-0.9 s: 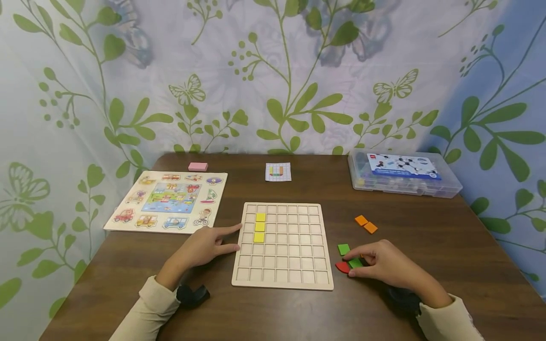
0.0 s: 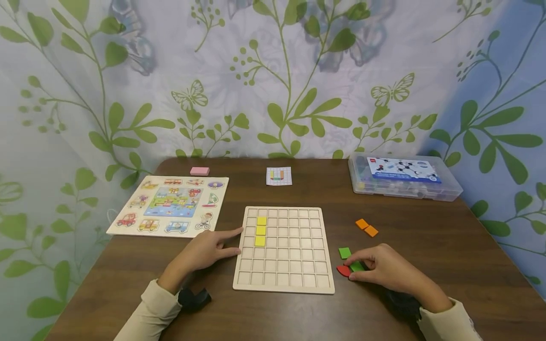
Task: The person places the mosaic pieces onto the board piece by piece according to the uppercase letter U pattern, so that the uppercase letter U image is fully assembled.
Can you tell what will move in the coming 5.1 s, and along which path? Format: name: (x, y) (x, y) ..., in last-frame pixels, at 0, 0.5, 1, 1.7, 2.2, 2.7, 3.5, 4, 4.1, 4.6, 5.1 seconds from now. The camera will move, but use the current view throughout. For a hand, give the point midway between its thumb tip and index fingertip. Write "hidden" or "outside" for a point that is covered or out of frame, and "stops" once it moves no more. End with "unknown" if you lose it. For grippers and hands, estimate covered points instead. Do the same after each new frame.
red quarter-circle tile: (344, 271) (343, 271) (341, 268) (336, 255) (331, 254) (320, 254) (301, 255) (291, 258) (288, 257) (273, 252) (263, 251)
right hand: (351, 275) (350, 274) (348, 272) (343, 260) (337, 259) (326, 259) (306, 261) (296, 264) (292, 262) (278, 257) (268, 255)

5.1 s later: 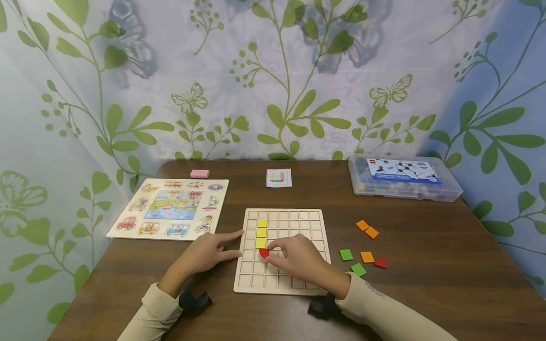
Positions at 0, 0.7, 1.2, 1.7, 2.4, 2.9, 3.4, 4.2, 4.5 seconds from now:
right hand: (269, 256) (265, 258) (266, 256) (270, 254) (292, 250) (317, 250) (343, 252) (352, 257) (352, 257)

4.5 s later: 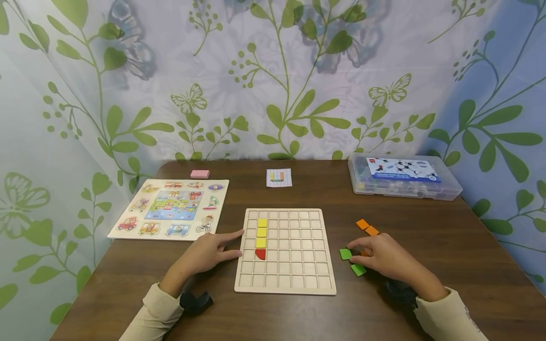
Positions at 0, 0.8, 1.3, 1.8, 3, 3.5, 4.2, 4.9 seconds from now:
green square tile: (346, 254) (342, 254) (333, 256) (326, 257) (308, 257) (299, 255) (287, 256) (273, 256)
right hand: (352, 257) (349, 257) (339, 261) (333, 261) (314, 262) (306, 260) (293, 260) (280, 259)

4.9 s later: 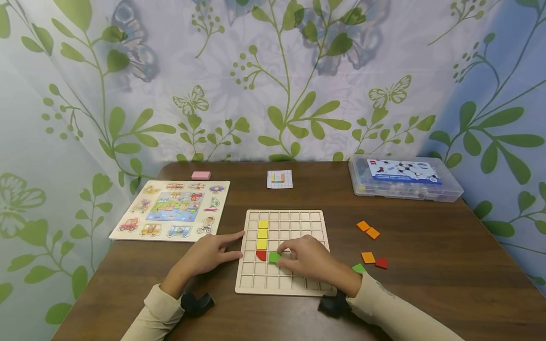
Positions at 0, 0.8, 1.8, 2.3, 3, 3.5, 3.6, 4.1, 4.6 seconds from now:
right hand: (281, 260) (279, 258) (299, 260) (321, 264) (363, 258) (367, 268) stops

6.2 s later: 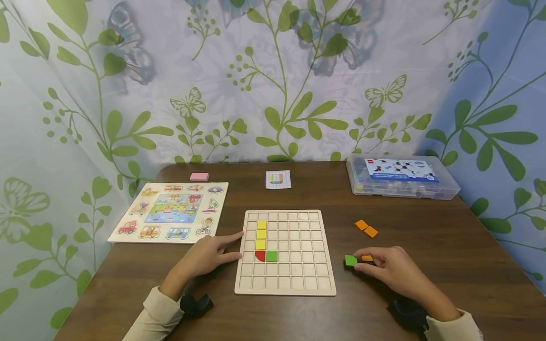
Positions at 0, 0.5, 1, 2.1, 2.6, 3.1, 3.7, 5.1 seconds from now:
green square tile: (351, 260) (345, 259) (334, 260) (320, 256) (310, 256) (295, 254) (286, 255) (283, 256)
right hand: (359, 264) (353, 262) (341, 263) (325, 259) (316, 260) (300, 258) (292, 258) (289, 259)

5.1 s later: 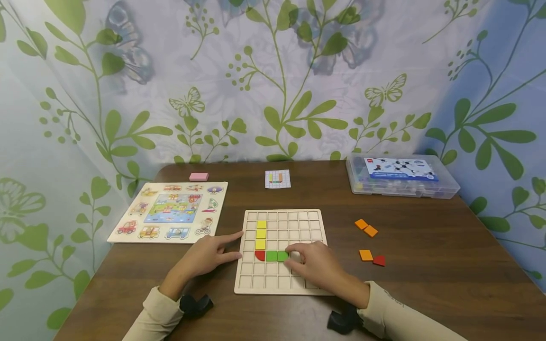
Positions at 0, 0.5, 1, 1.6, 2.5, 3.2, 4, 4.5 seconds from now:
right hand: (288, 259) (290, 258) (291, 257) (300, 256) (344, 253) (377, 257) (385, 260) (385, 257)

